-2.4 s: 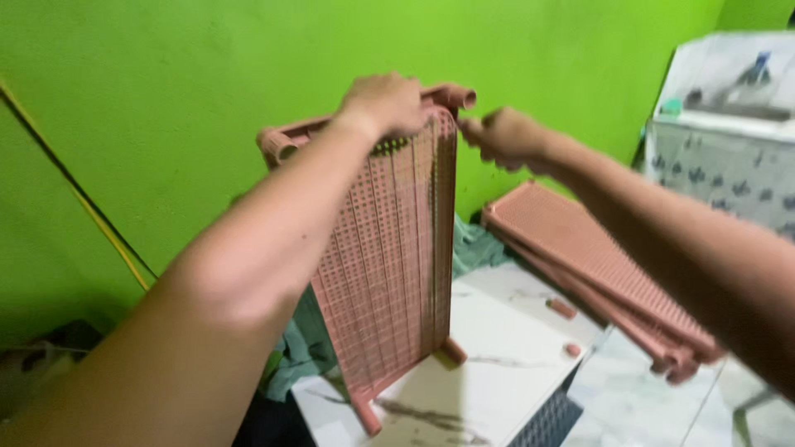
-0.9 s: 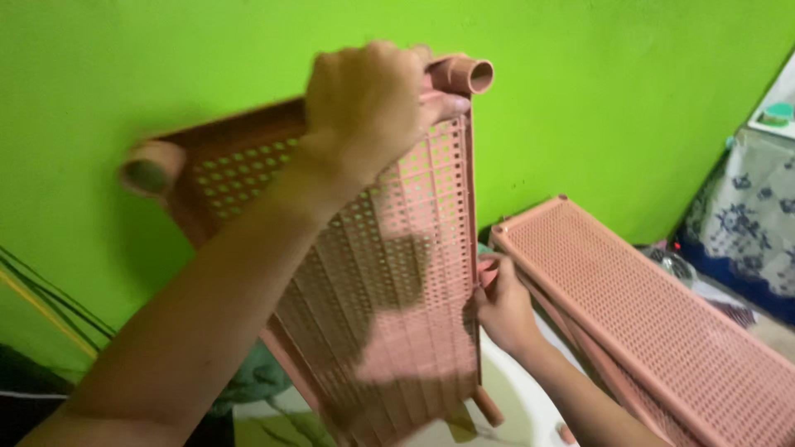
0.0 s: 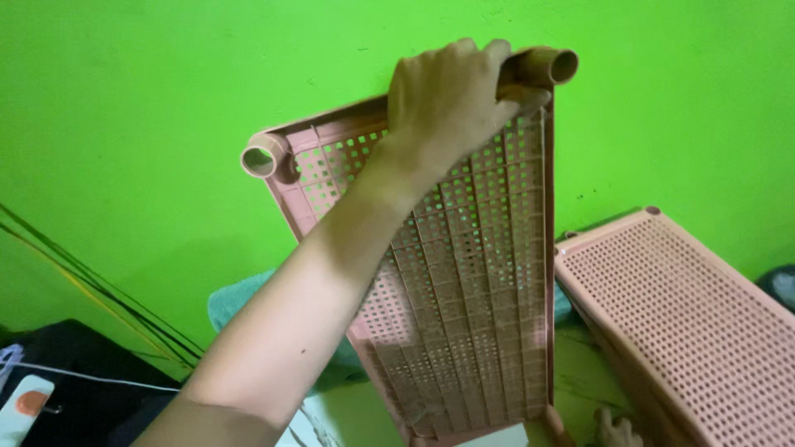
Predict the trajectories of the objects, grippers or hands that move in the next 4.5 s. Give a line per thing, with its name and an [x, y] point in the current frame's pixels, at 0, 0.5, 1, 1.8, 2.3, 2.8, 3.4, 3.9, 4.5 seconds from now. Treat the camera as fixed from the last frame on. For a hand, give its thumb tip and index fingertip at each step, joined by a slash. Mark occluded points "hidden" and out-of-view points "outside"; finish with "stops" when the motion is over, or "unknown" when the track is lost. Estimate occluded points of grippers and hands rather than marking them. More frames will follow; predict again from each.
pink perforated shelf panel: [447, 261] [455, 267] [454, 265] [348, 289] [331, 388] [333, 417] [334, 415] [336, 409] [354, 384]
pink plastic foot cap: [556, 428] hidden hidden [584, 422] [648, 411] [644, 386] [644, 371] [630, 373] [600, 352]
pink plastic foot cap: hidden hidden hidden outside outside outside outside [614, 420] [563, 438]
left hand: [533, 105]/[496, 67] [543, 118]/[507, 60] [544, 116]/[502, 70] [310, 112]/[257, 81] [128, 306]/[124, 286] [174, 383]/[171, 364] [209, 386]/[203, 364] [443, 375]/[448, 334] [540, 363]/[534, 331]
right hand: [570, 386]/[584, 376] [570, 378]/[582, 368] [562, 382]/[573, 369] [566, 382]/[600, 372] [531, 380]/[545, 319] [503, 394]/[511, 342] [483, 381]/[486, 343] [479, 395]/[474, 345] [577, 345]/[598, 360]

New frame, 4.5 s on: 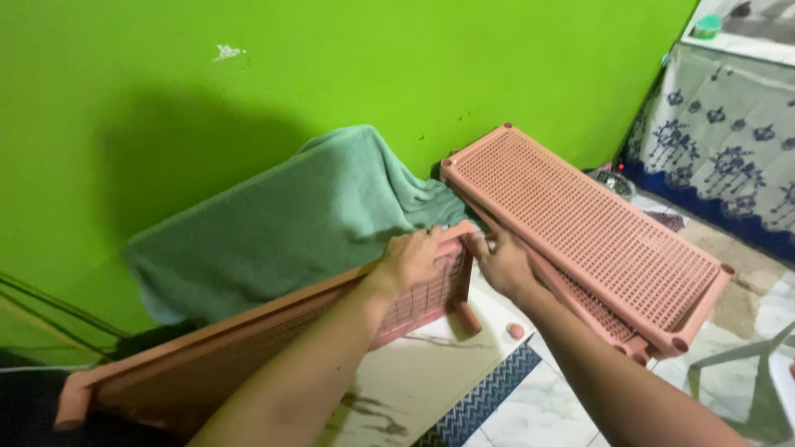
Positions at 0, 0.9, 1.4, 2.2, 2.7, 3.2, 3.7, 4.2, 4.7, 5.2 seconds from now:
pink perforated shelf panel: [292, 338] [327, 248] [314, 260] [255, 417] outside outside outside [79, 433] [108, 423] outside
pink plastic foot cap: [478, 246] [450, 57] [410, 26] [299, 124] outside outside outside outside [19, 217] outside
pink plastic foot cap: [467, 319] [477, 191] [496, 147] [554, 171] outside outside outside outside [31, 137] outside
left hand: [445, 261]/[435, 238] [426, 94]/[407, 8] [397, 80]/[366, 23] [278, 111]/[180, 3] outside outside [24, 242]/outside [43, 245]/outside [69, 227]/outside [31, 267]/outside
right hand: [469, 236]/[483, 244] [447, 12]/[431, 69] outside/[403, 72] [142, 86]/[306, 141] outside outside outside/[25, 286] outside/[39, 321] [27, 267]/[71, 248] outside/[51, 335]

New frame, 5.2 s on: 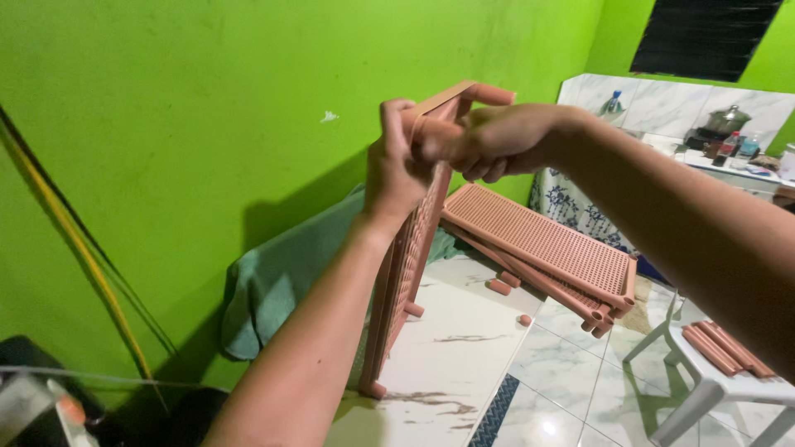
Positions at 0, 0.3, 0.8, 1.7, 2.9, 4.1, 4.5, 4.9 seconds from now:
pink perforated shelf panel: [412, 248] [416, 244] [414, 243] [417, 244] [410, 248] [427, 238] [443, 232] [435, 243]
pink plastic foot cap: [440, 133] [435, 132] [444, 127] [444, 134] [458, 144] [444, 136] stops
pink plastic foot cap: [494, 96] [502, 93] [505, 90] [507, 99] [509, 101] [529, 89] [547, 86] [531, 94]
left hand: [446, 142]/[420, 108] [442, 141]/[413, 105] [434, 144]/[415, 106] [437, 144]/[416, 108] [444, 144]/[421, 105] [432, 146]/[402, 100] [438, 145]/[411, 98] [432, 154]/[416, 106]
right hand: [430, 152]/[443, 172] [433, 132]/[448, 164] [427, 155]/[462, 161] [422, 141]/[449, 140] [446, 105]/[439, 152] [440, 83]/[427, 154] [428, 117]/[437, 154] [440, 150]/[459, 147]

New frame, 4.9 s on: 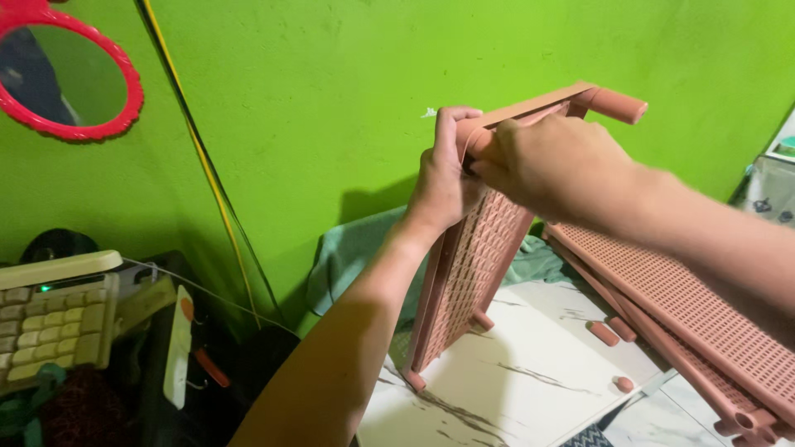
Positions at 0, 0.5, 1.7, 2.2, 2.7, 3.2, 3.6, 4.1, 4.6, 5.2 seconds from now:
pink perforated shelf panel: [472, 255] [469, 253] [465, 251] [462, 253] [460, 254] [456, 252] [456, 247] [453, 246] [457, 246] [459, 252]
pink plastic foot cap: [487, 145] [484, 146] [480, 139] [488, 145] [482, 144] [487, 142] [489, 152] [475, 139] [475, 133] [475, 141]
pink plastic foot cap: [619, 106] [606, 103] [616, 103] [606, 100] [607, 110] [598, 107] [586, 107] [580, 102] [584, 97] [586, 106]
left hand: [490, 164]/[473, 115] [498, 157]/[469, 112] [486, 162]/[471, 112] [494, 158]/[472, 114] [500, 162]/[475, 116] [506, 147]/[476, 115] [509, 161]/[469, 116] [492, 146]/[463, 109] [483, 147]/[458, 110] [487, 151]/[460, 111]
right hand: [483, 161]/[510, 161] [472, 151]/[479, 174] [473, 170]/[512, 142] [487, 117]/[484, 172] [479, 134]/[482, 173] [485, 157]/[533, 170] [483, 127]/[478, 171] [467, 130]/[485, 175] [479, 146]/[513, 158] [472, 124]/[482, 169]

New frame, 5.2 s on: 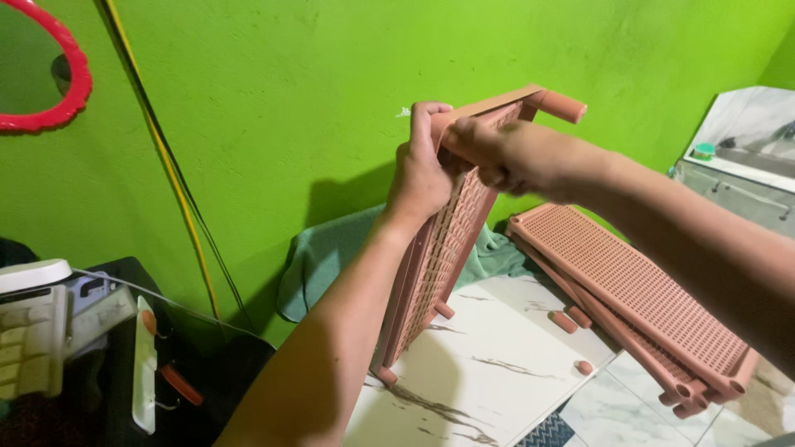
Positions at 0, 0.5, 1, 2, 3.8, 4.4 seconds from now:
pink perforated shelf panel: [445, 248] [439, 247] [443, 245] [439, 234] [500, 192] [542, 185]
pink plastic foot cap: [462, 138] [473, 146] [457, 133] [573, 191] hidden hidden
pink plastic foot cap: [563, 107] [558, 104] [560, 105] [542, 101] [505, 134] [553, 118]
left hand: [470, 149]/[445, 108] [476, 156]/[442, 112] [462, 153]/[438, 112] [426, 133]/[393, 102] [489, 123]/[491, 118] [537, 119]/[549, 89]
right hand: [460, 121]/[467, 165] [462, 110]/[454, 163] [453, 147]/[471, 147] [552, 210]/[562, 199] [553, 331]/[548, 326] [576, 114]/[550, 140]

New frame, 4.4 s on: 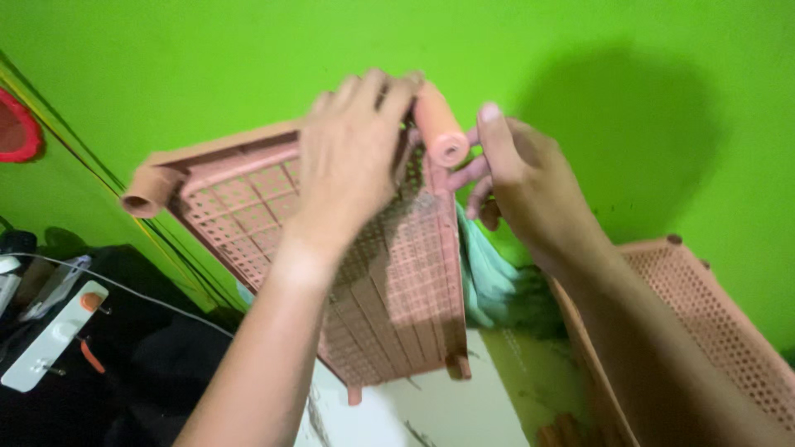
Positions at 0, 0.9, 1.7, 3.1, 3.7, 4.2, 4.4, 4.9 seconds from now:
pink perforated shelf panel: [366, 255] [298, 277] [341, 287] [336, 271] [342, 259] [349, 241] [346, 243] [337, 246]
pink plastic foot cap: [441, 130] [406, 153] [435, 120] [439, 142] [446, 140] [437, 120] [425, 112] [427, 113]
left hand: [408, 133]/[415, 77] [372, 107]/[378, 110] [387, 114]/[383, 94] [417, 138]/[414, 102] [431, 128]/[452, 129] [440, 106]/[450, 108] [416, 100]/[426, 102] [402, 116]/[404, 122]
right hand: [491, 124]/[464, 165] [391, 113]/[396, 149] [429, 86]/[420, 117] [437, 95]/[404, 140] [425, 134]/[466, 172] [408, 116]/[457, 169] [397, 106]/[451, 167] [404, 106]/[455, 154]

